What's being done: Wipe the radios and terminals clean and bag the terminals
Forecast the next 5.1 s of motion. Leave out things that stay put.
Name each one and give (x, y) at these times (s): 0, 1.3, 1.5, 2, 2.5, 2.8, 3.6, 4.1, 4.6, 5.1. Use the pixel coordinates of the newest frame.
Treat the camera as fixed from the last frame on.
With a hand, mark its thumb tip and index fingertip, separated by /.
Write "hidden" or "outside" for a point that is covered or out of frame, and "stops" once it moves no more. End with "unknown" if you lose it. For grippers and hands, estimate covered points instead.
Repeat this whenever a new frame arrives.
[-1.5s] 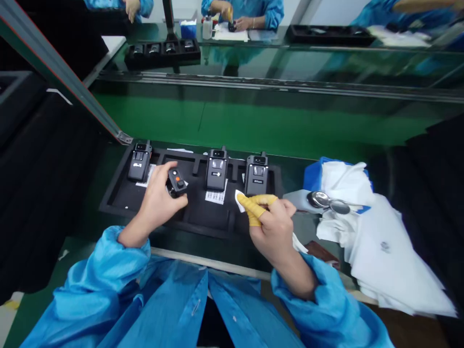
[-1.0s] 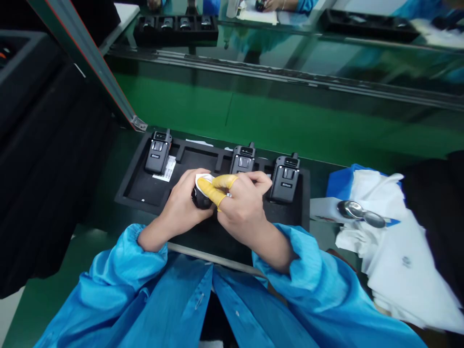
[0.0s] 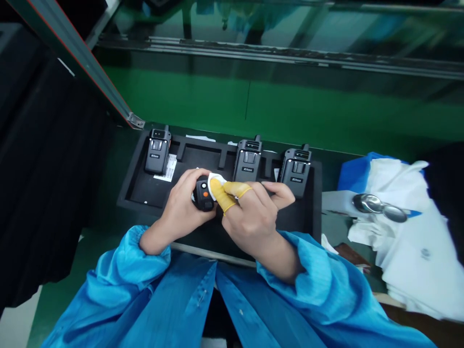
black handheld radio: (204, 193) (204, 197) (206, 196) (206, 186) (202, 158) (201, 152) stops
black handheld radio: (158, 151) (158, 151) (158, 151) (158, 151) (158, 151) (162, 143) (158, 191) stops
small white wipe: (215, 183) (209, 183) (215, 181) (241, 202) (244, 208) (244, 208) (155, 179) (165, 175) (157, 180) (155, 179)
left hand: (210, 201)/(212, 176) (214, 204)/(217, 180) (214, 203)/(218, 181) (213, 192)/(212, 162) (214, 142)/(195, 118) (174, 149)/(154, 125) (163, 198)/(161, 176) (160, 200)/(160, 177) (166, 196)/(159, 176) (163, 201)/(157, 177)
right hand: (236, 194)/(225, 205) (231, 198)/(215, 202) (234, 198)/(216, 200) (256, 216)/(245, 218) (260, 224)/(247, 221) (259, 222)/(246, 220) (177, 185)/(162, 189) (180, 182)/(161, 186) (170, 194)/(168, 205) (169, 186)/(161, 192)

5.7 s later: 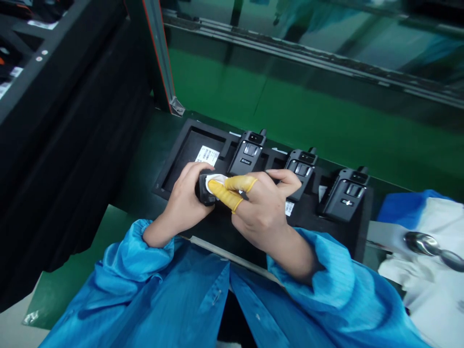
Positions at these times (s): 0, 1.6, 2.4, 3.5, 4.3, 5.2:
black handheld radio: (206, 188) (208, 136) stops
small white wipe: (215, 183) (448, 244) (359, 173) (385, 180) (369, 208) (373, 205)
left hand: (207, 195)/(215, 173) (316, 209)/(321, 184) (338, 257)/(341, 225) (334, 243)/(344, 226) stops
right hand: (233, 190)/(200, 187) outside/(440, 256) (374, 187)/(354, 194) (395, 195)/(369, 203) (385, 218)/(359, 217) (393, 219)/(365, 224)

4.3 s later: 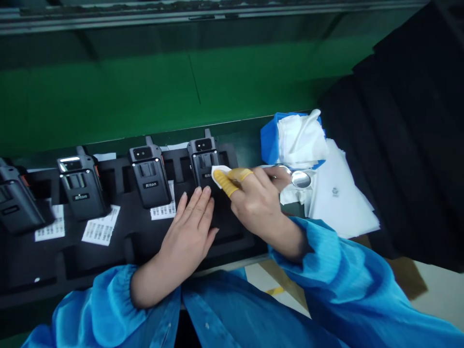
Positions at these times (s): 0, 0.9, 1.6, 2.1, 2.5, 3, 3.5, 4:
small white wipe: (219, 174) (219, 170) (200, 171) (200, 173) (204, 170) (288, 173) (215, 174) (206, 172)
right hand: (228, 180)/(220, 185) (232, 177)/(227, 188) (211, 179)/(211, 189) (215, 179)/(212, 187) (218, 180)/(214, 189) (309, 188)/(293, 189) (232, 182)/(223, 189) (221, 178)/(216, 187)

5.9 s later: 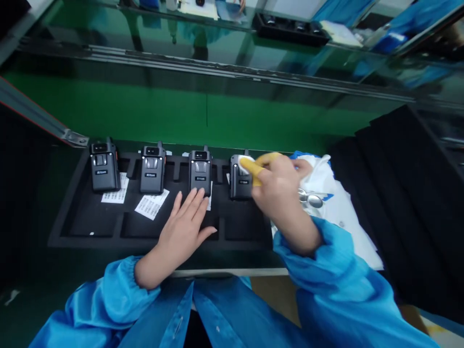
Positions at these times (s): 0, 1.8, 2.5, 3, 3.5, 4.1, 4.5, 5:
small white wipe: (244, 163) hidden hidden (214, 145) (216, 151) (216, 148) (209, 151) (197, 178)

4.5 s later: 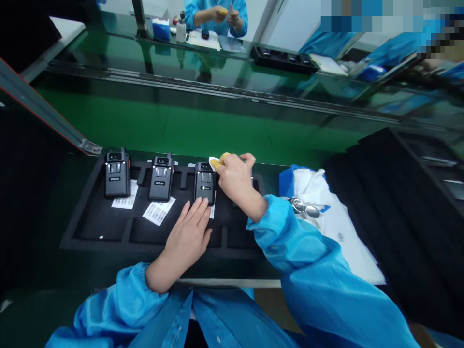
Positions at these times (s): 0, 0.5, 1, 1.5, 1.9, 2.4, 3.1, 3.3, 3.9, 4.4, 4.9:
small white wipe: (213, 162) (201, 187) (205, 187) (217, 189) (288, 188) (299, 201) (161, 159) (170, 164) (168, 153) (177, 161) (172, 164)
left hand: (207, 225)/(210, 208) (208, 226)/(211, 209) (208, 226)/(211, 208) (208, 226)/(210, 209) (207, 228)/(211, 212) (179, 227)/(182, 212) (169, 221)/(168, 204) stops
right hand: (221, 165)/(216, 173) (208, 194)/(206, 198) (212, 194)/(207, 196) (224, 194)/(218, 198) (297, 203)/(284, 196) (308, 215)/(297, 210) (167, 160)/(164, 166) (177, 164)/(175, 171) (173, 155)/(173, 164) (185, 164)/(183, 171) (178, 164)/(175, 170)

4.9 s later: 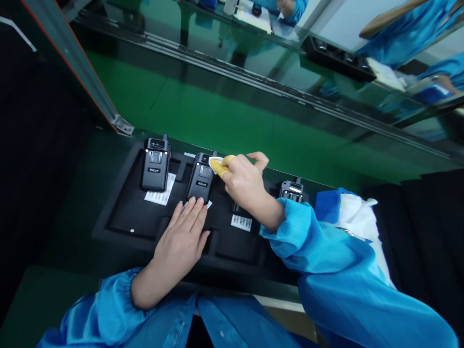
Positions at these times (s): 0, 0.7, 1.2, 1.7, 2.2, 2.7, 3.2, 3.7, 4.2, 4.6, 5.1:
small white wipe: (215, 162) (207, 184) (207, 184) (196, 150) (150, 145) (174, 137) (177, 146) (163, 147) (165, 160) (163, 171) (166, 171)
left hand: (205, 228)/(207, 208) (204, 228)/(206, 208) (205, 228)/(206, 207) (176, 218)/(176, 199) (171, 213)/(162, 191) stops
right hand: (223, 166)/(214, 170) (214, 190)/(205, 187) (215, 192)/(207, 189) (206, 154)/(196, 156) (156, 146)/(157, 154) (180, 140)/(178, 147) (184, 146)/(184, 156) (167, 151)/(169, 160) (175, 164)/(168, 167) (166, 174)/(169, 180) (174, 173)/(174, 178)

